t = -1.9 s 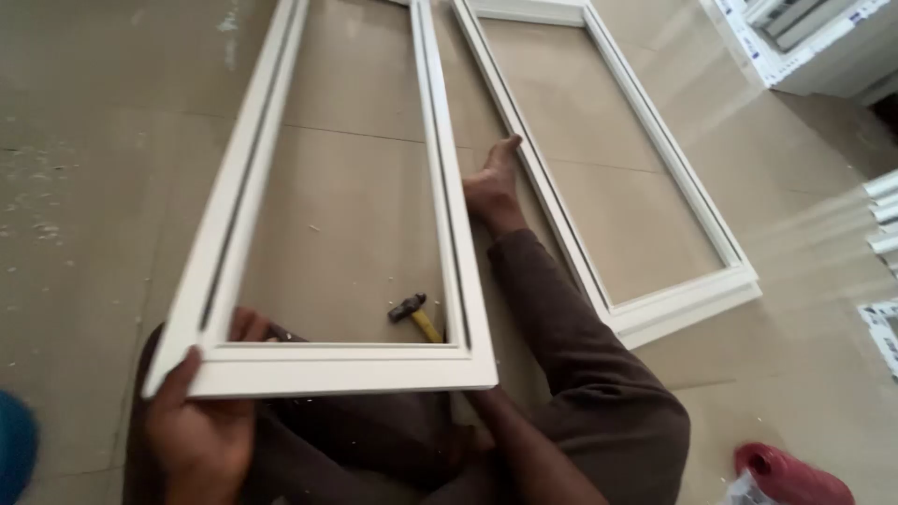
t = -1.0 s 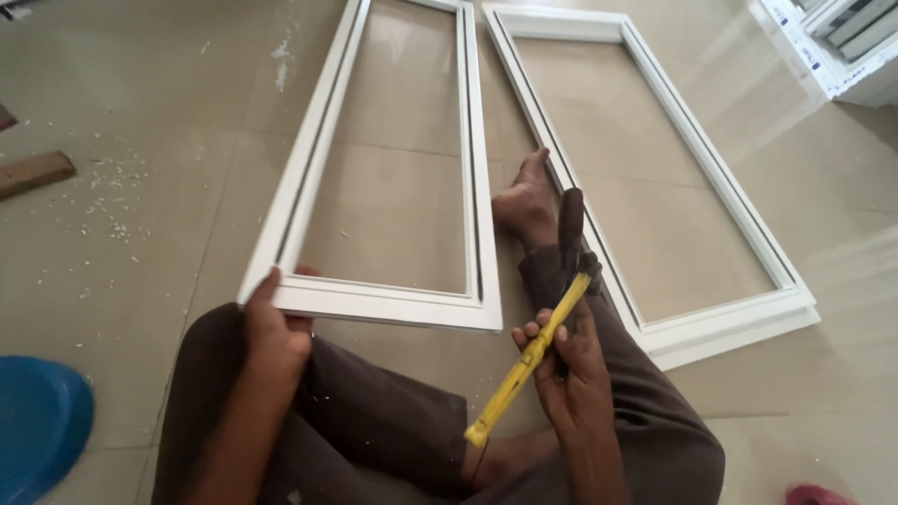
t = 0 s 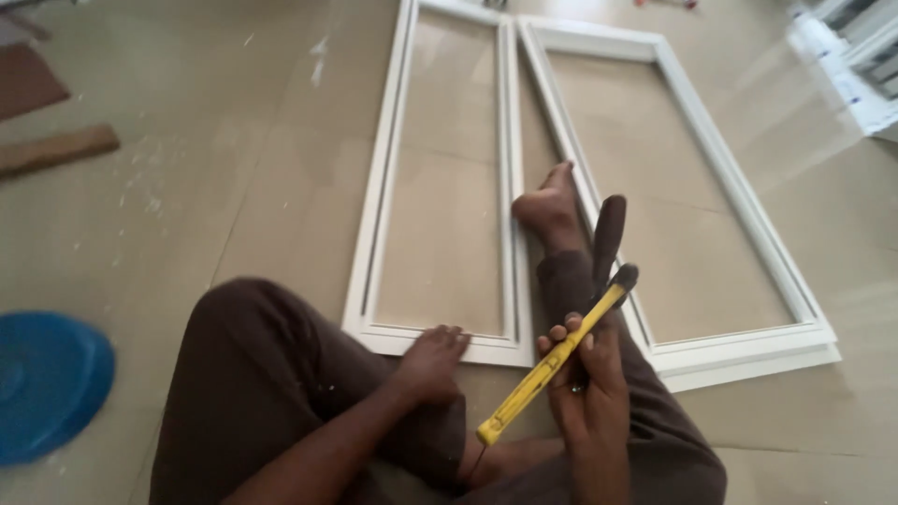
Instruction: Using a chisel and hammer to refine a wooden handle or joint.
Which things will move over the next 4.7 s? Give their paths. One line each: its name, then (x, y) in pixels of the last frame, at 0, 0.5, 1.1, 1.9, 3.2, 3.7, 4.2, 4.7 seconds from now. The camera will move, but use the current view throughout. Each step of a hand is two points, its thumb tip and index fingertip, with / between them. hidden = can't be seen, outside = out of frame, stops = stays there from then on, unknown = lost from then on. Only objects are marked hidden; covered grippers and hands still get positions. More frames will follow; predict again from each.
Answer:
narrow white window frame: (446, 171) (417, 247) stops
yellow-handled hammer: (558, 355) (483, 377) (441, 386) (472, 360) (469, 370) (477, 383) (463, 370) (480, 365)
wooden-handled chisel: (603, 267) (504, 283) (431, 304) (465, 299) (398, 302) (354, 279) (367, 272) (402, 261)
left hand: (455, 388)/(463, 332) (415, 310)/(415, 280) (431, 337)/(424, 329) (439, 398)/(424, 377) (392, 259)/(392, 264) (366, 248)/(360, 242) (381, 247)/(378, 232) (429, 264)/(421, 248)
right hand: (590, 339)/(597, 303) (500, 355)/(520, 318) (450, 361)/(454, 328) (477, 337)/(482, 304) (452, 365)/(460, 315) (463, 377)/(469, 333) (440, 404)/(441, 360) (560, 181)/(591, 161)

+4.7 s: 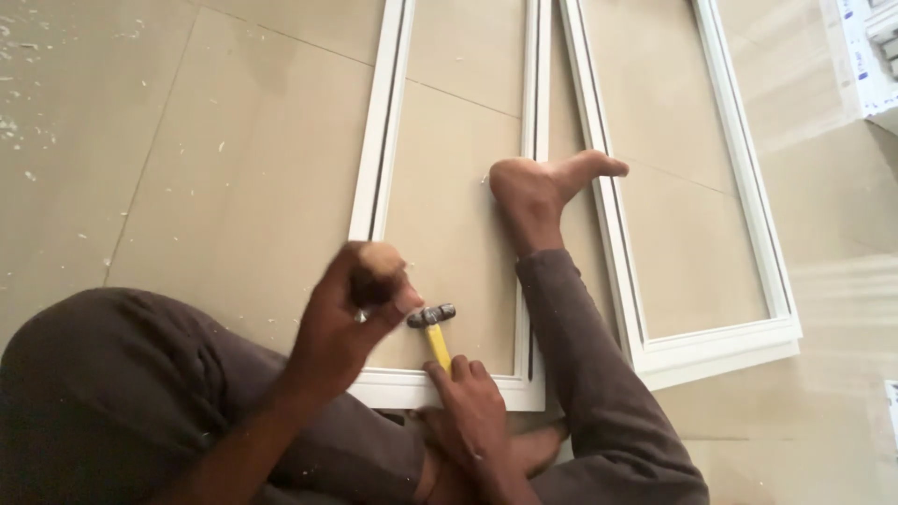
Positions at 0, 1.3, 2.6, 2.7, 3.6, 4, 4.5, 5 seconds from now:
yellow-handled hammer: (445, 362) (488, 413) (682, 504) (587, 458) (520, 467) (505, 470) (494, 470) (441, 403)
wooden-handled chisel: (373, 288) (419, 364) (425, 351) (421, 356) (368, 295) (269, 282) (245, 288) (286, 301)
left hand: (410, 295)/(398, 269) (477, 388)/(479, 362) (479, 367)/(471, 344) (475, 366)/(466, 347) (417, 308)/(380, 254) (318, 256)/(284, 253) (280, 246)/(252, 252) (337, 285)/(314, 283)
right hand: (553, 164)/(590, 144) (491, 411)/(492, 395) (497, 144)/(545, 131) (504, 149)/(551, 139) (545, 396)/(596, 378) (497, 477)/(518, 434) (487, 476)/(508, 432) (462, 459)/(464, 389)

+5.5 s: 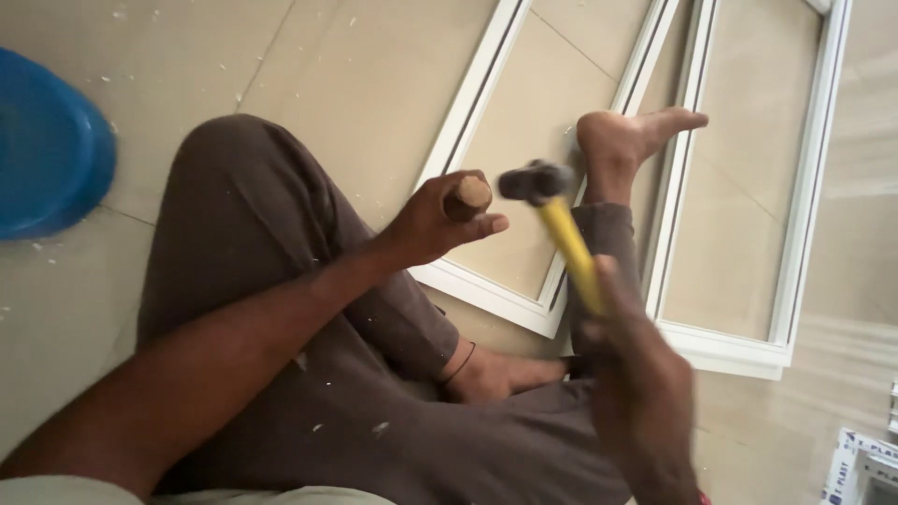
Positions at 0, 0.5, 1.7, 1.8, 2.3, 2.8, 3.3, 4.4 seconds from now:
yellow-handled hammer: (578, 260) (593, 294) (483, 348) (486, 349) (485, 345) (499, 375) (504, 362) hidden
wooden-handled chisel: (460, 205) (483, 204) (408, 314) (409, 316) (410, 318) (412, 317) (415, 310) (427, 287)
left hand: (504, 224)/(479, 213) (522, 231)/(497, 213) (433, 371)/(437, 361) (431, 377)/(439, 361) (437, 378)/(436, 367) (442, 376)/(443, 365) (436, 370)/(457, 339) (477, 317)/(458, 298)
right hand: (600, 343)/(611, 291) (575, 345)/(611, 291) (476, 381)/(487, 355) (475, 380)/(487, 354) (476, 375)/(489, 347) (633, 135)/(594, 131) (654, 114)/(588, 122) (655, 103)/(584, 122)

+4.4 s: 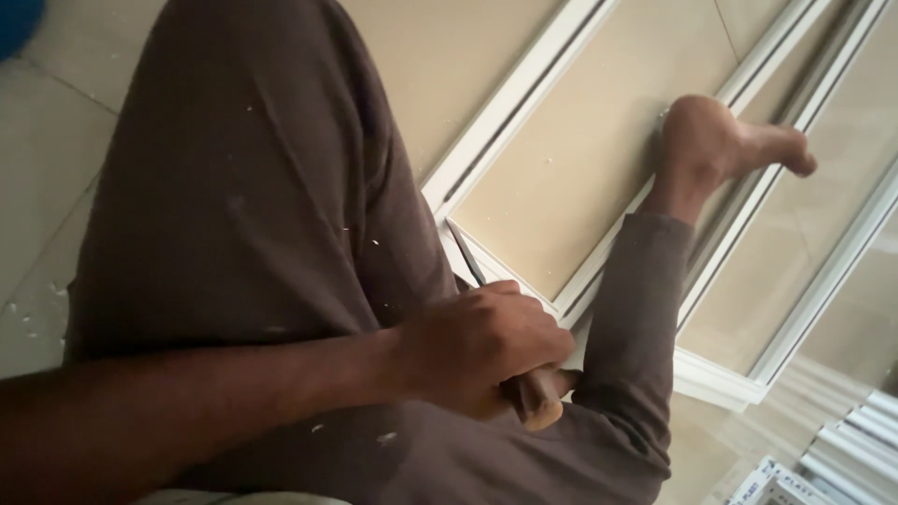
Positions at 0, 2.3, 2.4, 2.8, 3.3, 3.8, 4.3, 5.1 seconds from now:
yellow-handled hammer: hidden (525, 386) (526, 388) (588, 398) (680, 378) (764, 361) (693, 378) (581, 406)
wooden-handled chisel: (502, 330) (615, 231) (618, 233) (593, 193) (598, 216) (605, 227) (609, 235) (485, 391)
left hand: (552, 391)/(539, 364) (696, 273)/(678, 214) (696, 275)/(677, 217) (683, 224)/(678, 162) (675, 260)/(673, 208) (663, 280)/(665, 235) (657, 305)/(664, 238) (491, 479)/(528, 455)
right hand: (812, 171)/(712, 154) (509, 414)/(533, 380) (510, 414)/(535, 380) (560, 439)/(603, 398) outside/(730, 483) (804, 443)/(744, 457) unknown

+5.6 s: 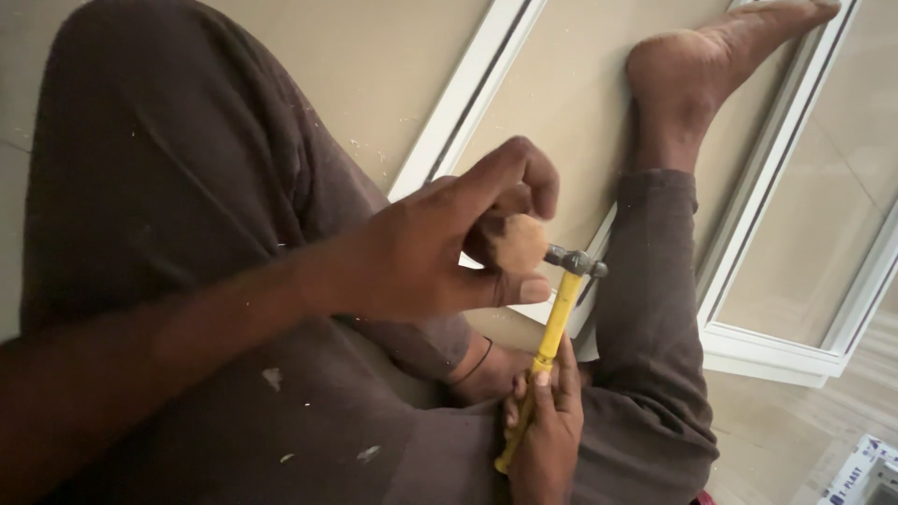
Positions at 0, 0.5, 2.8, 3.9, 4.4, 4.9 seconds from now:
yellow-handled hammer: (546, 353) (538, 358) (648, 373) (554, 342) (620, 492) (675, 369)
wooden-handled chisel: (491, 238) (517, 188) (519, 205) (481, 181) (526, 216) (528, 177)
left hand: (543, 302)/(540, 226) (552, 213)/(559, 139) (535, 249)/(566, 190) (512, 217)/(508, 142) (544, 253)/(582, 182) (552, 228)/(563, 154)
right hand: (540, 370)/(559, 333) (531, 368)/(554, 331) (666, 50)/(803, 21) (661, 55)/(797, 12) (667, 47)/(799, 9) (643, 136)/(758, 122)

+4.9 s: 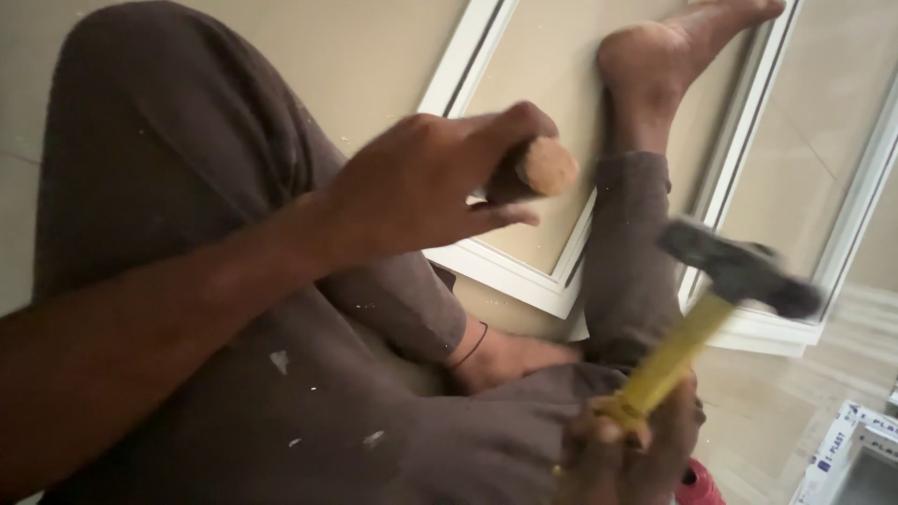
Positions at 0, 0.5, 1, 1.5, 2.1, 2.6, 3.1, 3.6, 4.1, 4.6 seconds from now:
yellow-handled hammer: (666, 365) (616, 336) (671, 356) (676, 379) (611, 336) (626, 332) (644, 296) (545, 334) (746, 388) (610, 340)
wooden-handled chisel: (508, 178) (515, 199) (540, 207) (544, 227) (499, 145) (500, 154) (500, 172) (488, 156) (490, 172) (483, 161)
left hand: (534, 226)/(539, 154) (536, 234)/(543, 166) (549, 244)/(589, 178) (547, 260)/(588, 208) (535, 191)/(545, 86) (521, 204)/(534, 111) (523, 214)/(535, 141) (519, 200)/(513, 117) (514, 208)/(517, 135) (522, 205)/(516, 124)
right hand: (623, 139)/(731, 120) (579, 391)/(635, 348) (648, 315)/(701, 280) (632, 423)/(681, 381) (570, 391)/(618, 346) (583, 394)/(641, 349) (621, 274)/(685, 233) (524, 386)/(565, 343) (597, 428)/(643, 390) (573, 402)/(639, 367)

